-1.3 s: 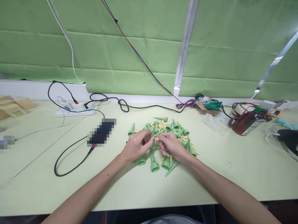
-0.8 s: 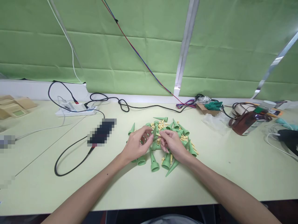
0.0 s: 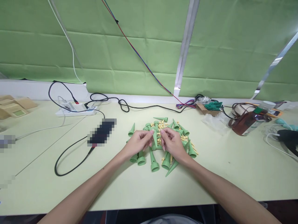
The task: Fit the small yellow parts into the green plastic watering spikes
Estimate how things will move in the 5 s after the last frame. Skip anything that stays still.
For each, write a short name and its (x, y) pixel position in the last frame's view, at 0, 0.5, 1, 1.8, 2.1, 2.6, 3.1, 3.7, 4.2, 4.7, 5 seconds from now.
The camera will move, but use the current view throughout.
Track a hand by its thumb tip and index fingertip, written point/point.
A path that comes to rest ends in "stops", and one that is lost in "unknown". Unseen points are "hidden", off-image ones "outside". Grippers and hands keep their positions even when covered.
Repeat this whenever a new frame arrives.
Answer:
left hand: (154, 131)/(151, 145) (157, 136)/(150, 145) (158, 141)/(152, 143) (154, 142)/(160, 138) (152, 139)/(155, 132) (155, 131)/(156, 144) (156, 134)/(151, 143) (156, 137)/(152, 143) (154, 139)/(159, 137) (154, 138)/(159, 135) (154, 138)/(160, 134)

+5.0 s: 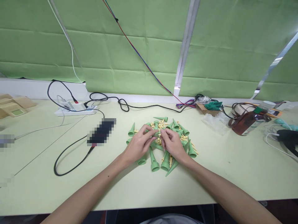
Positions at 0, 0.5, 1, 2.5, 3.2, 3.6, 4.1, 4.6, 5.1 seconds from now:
left hand: (154, 137)/(160, 133) (154, 132)/(151, 142) (157, 134)/(149, 144) (156, 141)/(161, 133) (155, 135)/(155, 132) (155, 130)/(152, 143) (159, 137)/(150, 144) (159, 142)/(156, 145) (156, 136)/(152, 129)

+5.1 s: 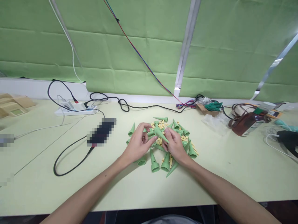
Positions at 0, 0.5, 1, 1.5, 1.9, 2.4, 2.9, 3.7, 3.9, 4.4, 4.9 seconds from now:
green plastic watering spike: (160, 134) (158, 140) (158, 138) (158, 137) (158, 136) (156, 138) (156, 134) (157, 134) (159, 133) (159, 139) (158, 139)
left hand: (156, 136)/(153, 129) (158, 136)/(153, 144) (160, 141)/(153, 145) (159, 144)/(156, 146) (156, 139)/(153, 138) (157, 132)/(154, 140) (159, 139)/(152, 142) (157, 139)/(157, 131) (156, 135)/(154, 139) (158, 136)/(155, 146) (160, 142)/(156, 144)
right hand: (165, 128)/(167, 139) (163, 131)/(164, 138) (162, 130)/(166, 141) (161, 132)/(165, 143) (163, 131)/(166, 142) (160, 133)/(162, 142) (161, 131)/(165, 141) (163, 130)/(165, 142) (165, 129)/(166, 140) (163, 131)/(164, 141) (162, 132)/(165, 141)

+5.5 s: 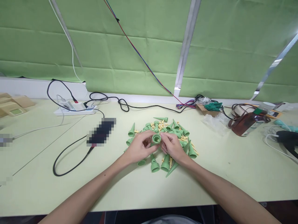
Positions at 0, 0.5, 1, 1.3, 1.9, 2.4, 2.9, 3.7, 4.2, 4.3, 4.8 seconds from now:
left hand: (157, 145)/(157, 145) (153, 143)/(160, 136) (153, 129)/(151, 141) (159, 136)/(152, 141) (160, 142)/(152, 142) (158, 142)/(161, 138) (155, 133)/(152, 142) (160, 140)/(153, 141) (159, 142)/(160, 139) (158, 141)/(161, 139) (154, 138)/(154, 135)
right hand: (160, 133)/(166, 145) (161, 133)/(165, 146) (160, 133)/(161, 142) (160, 133)/(161, 141) (161, 132)/(164, 145) (161, 132)/(165, 148) (163, 130)/(162, 140) (164, 131)/(164, 144) (163, 131)/(168, 148) (162, 131)/(168, 148) (163, 132)/(164, 146)

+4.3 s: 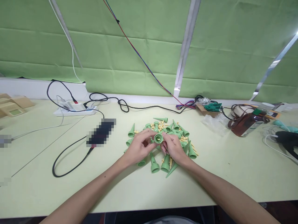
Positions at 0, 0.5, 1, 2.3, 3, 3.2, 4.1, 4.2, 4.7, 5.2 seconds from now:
left hand: (158, 142)/(161, 139) (154, 138)/(154, 135) (159, 137)/(150, 144) (156, 139)/(154, 133) (158, 136)/(155, 142) (159, 138)/(154, 142) (156, 142)/(157, 137) (155, 139)/(155, 138) (157, 135)/(156, 144) (157, 138)/(153, 145)
right hand: (162, 132)/(168, 149) (162, 132)/(164, 147) (161, 133)/(163, 144) (165, 130)/(164, 141) (163, 131)/(162, 141) (163, 131)/(163, 142) (163, 131)/(165, 146) (164, 131)/(165, 144) stops

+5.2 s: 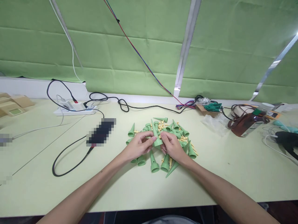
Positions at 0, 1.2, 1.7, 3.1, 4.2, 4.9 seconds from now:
small yellow valve part: (159, 137) hidden (160, 138) (158, 142) stops
left hand: (157, 137)/(153, 145) (156, 143)/(160, 142) (159, 140)/(154, 147) (156, 134)/(155, 145) (156, 134)/(156, 146) (157, 136)/(157, 143)
right hand: (161, 133)/(165, 142) (160, 133)/(167, 144) (160, 134)/(167, 145) (155, 143)/(160, 149) (155, 144)/(158, 149) (154, 145)/(160, 148)

